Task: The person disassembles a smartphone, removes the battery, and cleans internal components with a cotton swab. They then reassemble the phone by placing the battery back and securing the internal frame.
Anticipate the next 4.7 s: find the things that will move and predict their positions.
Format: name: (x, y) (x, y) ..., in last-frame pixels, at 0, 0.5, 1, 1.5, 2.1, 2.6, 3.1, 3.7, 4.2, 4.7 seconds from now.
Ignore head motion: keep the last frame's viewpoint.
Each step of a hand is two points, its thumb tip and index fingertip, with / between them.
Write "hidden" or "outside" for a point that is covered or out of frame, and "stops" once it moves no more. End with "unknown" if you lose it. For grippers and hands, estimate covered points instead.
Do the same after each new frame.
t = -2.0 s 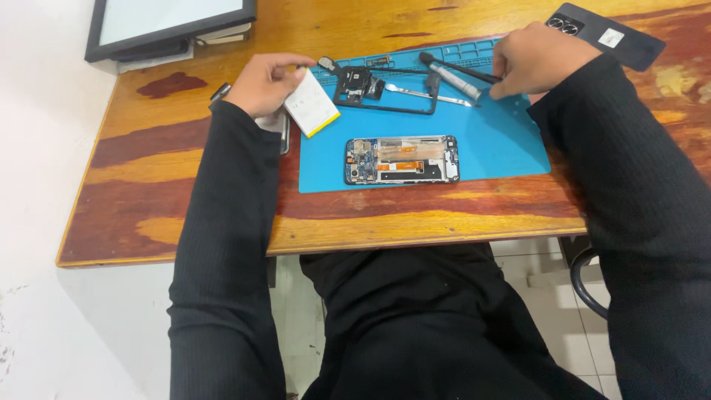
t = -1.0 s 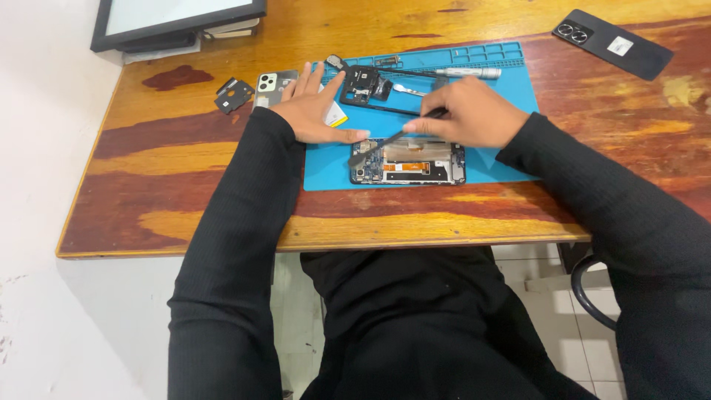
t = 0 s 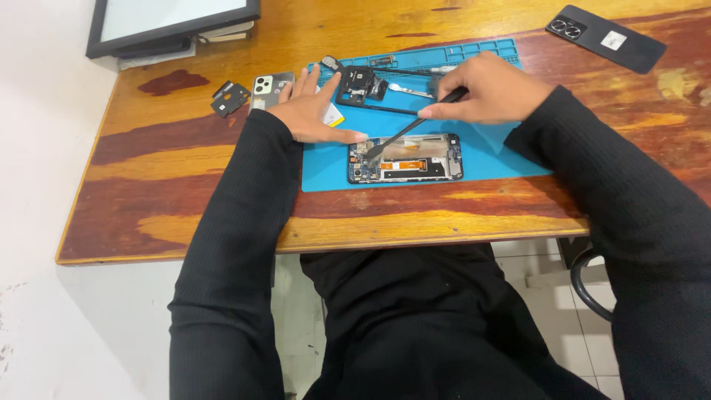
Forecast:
black cleaning brush: (418, 121) (409, 136) (413, 124) (418, 117) (421, 113) (417, 122) (419, 127) (405, 141) (404, 136) (399, 146)
right hand: (424, 122)/(446, 116) (416, 136)/(440, 128) (422, 124)/(444, 118) (423, 117)/(447, 114) (431, 115)/(457, 112) (428, 124)/(453, 123) (426, 129)/(450, 126) (420, 139)/(439, 136) (420, 135)/(441, 132) (414, 143)/(436, 140)

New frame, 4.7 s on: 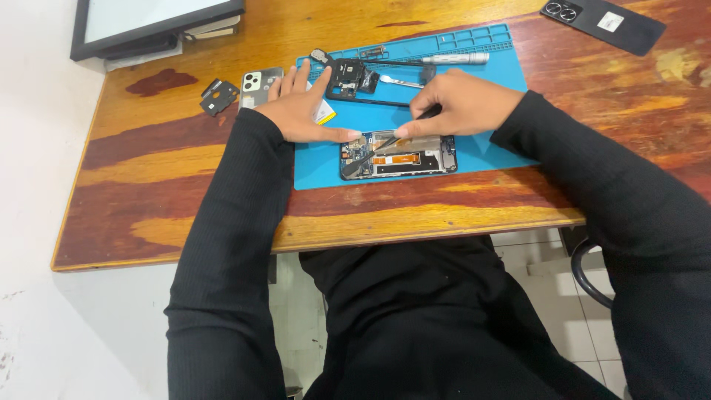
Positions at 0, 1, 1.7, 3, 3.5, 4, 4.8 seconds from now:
black cleaning brush: (393, 139) (408, 116) (390, 139) (395, 121) (424, 99) (431, 96) (412, 105)
left hand: (356, 143)/(328, 66) (357, 142)/(328, 66) (355, 143)/(326, 67) (357, 112)/(328, 66) (357, 107)/(328, 63) (373, 143)/(361, 64) (376, 164)/(365, 78)
right hand: (409, 135)/(431, 131) (417, 119)/(439, 111) (404, 137)/(430, 127) (411, 120)/(436, 113) (437, 94)/(465, 92) (440, 96)/(467, 90) (425, 107)/(455, 102)

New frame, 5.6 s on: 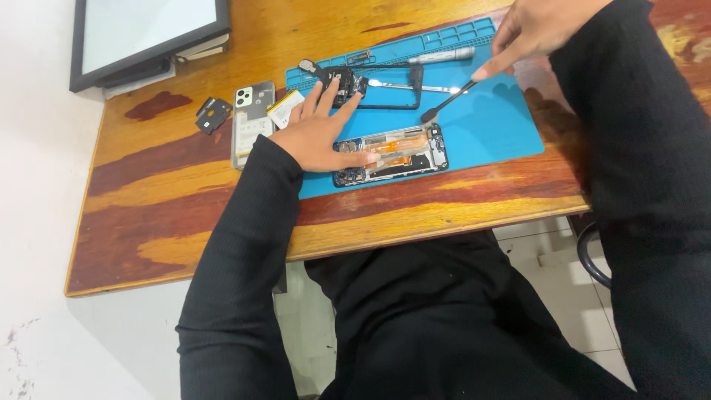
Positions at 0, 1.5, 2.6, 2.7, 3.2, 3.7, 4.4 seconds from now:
thin metal pry tool: (418, 88) (418, 88) (470, 32) (440, 32) (460, 70) (457, 88) (458, 103)
left hand: (370, 166)/(354, 98) (367, 164)/(352, 99) (404, 177)/(412, 138) (405, 180)/(411, 138) (404, 179)/(406, 131) (399, 174)/(395, 124) (399, 175)/(394, 124)
right hand: (479, 81)/(503, 66) (478, 83)/(492, 65) (465, 42)/(468, 35) (456, 52)/(456, 45) (436, 106)/(447, 103) (430, 136)/(446, 132) (432, 145)/(447, 141)

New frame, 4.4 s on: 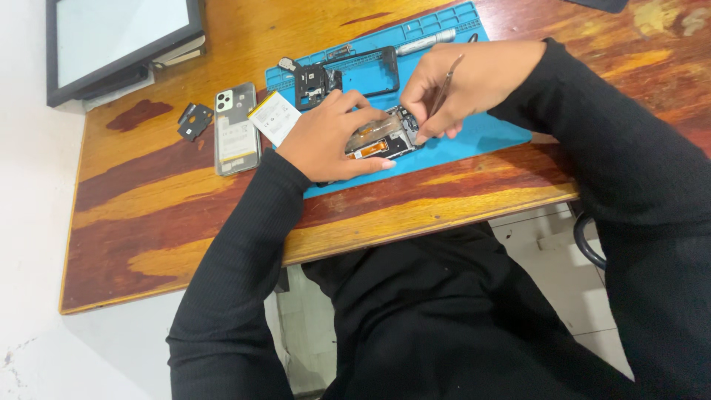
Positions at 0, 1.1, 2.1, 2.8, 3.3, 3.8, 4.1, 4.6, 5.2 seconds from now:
black cleaning brush: (461, 72) (461, 72) (461, 72) (461, 72) (461, 72) (461, 72) (456, 84) (465, 79) (461, 96)
thin metal pry tool: (441, 94) (432, 116) (447, 87) (411, 92) (432, 67) (458, 48) (454, 58) (477, 50) (464, 66)
left hand: (388, 171)/(381, 119) (383, 165)/(396, 127) (385, 166)/(399, 126) (381, 168)/(393, 129) (384, 166)/(397, 126) (398, 161)/(405, 116) (399, 157)/(406, 125) (393, 155)/(390, 134) (394, 159)/(393, 135)
right hand: (419, 139)/(434, 134) (422, 148)/(428, 140) (427, 128)/(427, 127) (412, 129)/(412, 122) (415, 112)/(418, 110) (428, 42)/(444, 60) (458, 82)/(456, 70) (466, 78)/(466, 69) (462, 96)/(468, 96)

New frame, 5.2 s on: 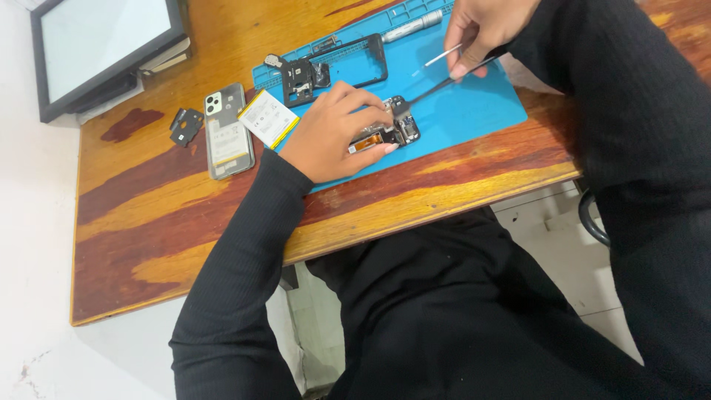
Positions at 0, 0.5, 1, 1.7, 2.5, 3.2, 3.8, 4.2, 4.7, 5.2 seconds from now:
black cleaning brush: (451, 80) (452, 72) (457, 78) (448, 77) (439, 103) (435, 101) (437, 93) (434, 100) (435, 90) (434, 80)
thin metal pry tool: (455, 48) (459, 35) (464, 41) (452, 45) (443, 65) (435, 68) (439, 65) (434, 70) (437, 61) (435, 52)
right hand: (455, 79)/(462, 79) (458, 71)/(460, 70) (463, 69)/(462, 67) (455, 78)/(464, 56) (446, 100)/(468, 77) (441, 102)/(467, 76) (439, 97)/(467, 74) (439, 98)/(464, 74) (443, 93)/(464, 67) (441, 83)/(460, 52)

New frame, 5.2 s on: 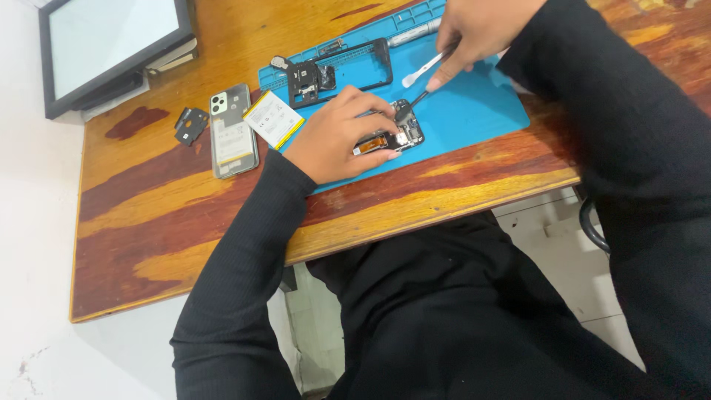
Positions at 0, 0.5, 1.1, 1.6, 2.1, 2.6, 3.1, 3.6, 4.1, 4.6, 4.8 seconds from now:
black cleaning brush: (438, 84) (440, 79) (445, 60) (445, 63) (445, 64) (444, 64) (440, 65) (454, 59) stops
thin metal pry tool: (439, 58) (445, 50) (454, 37) (454, 43) (452, 49) (446, 58) (429, 57) (387, 117) (382, 136) stops
small silver and black phone component: (401, 136) (400, 128) (399, 129) (401, 129) (402, 126) (405, 120) (406, 121) hidden hidden hidden hidden
left hand: (392, 156)/(391, 133) (390, 157)/(383, 140) (393, 156)/(394, 136) (382, 141)/(400, 131) (388, 145)/(384, 127) (395, 140)/(392, 124) (381, 119)/(378, 79) (214, 60)/(342, 40) (201, 65)/(338, 37) (198, 71)/(332, 40) (195, 68)/(332, 40)
right hand: (445, 88)/(463, 58) (445, 82)/(466, 54) (447, 67)/(468, 38) (444, 70)/(468, 40) (443, 72)/(466, 39) (443, 75)/(465, 49) (414, 80)/(427, 56) (386, 130)/(359, 100) (372, 150)/(330, 114) (374, 154)/(350, 137) (374, 156)/(355, 142)

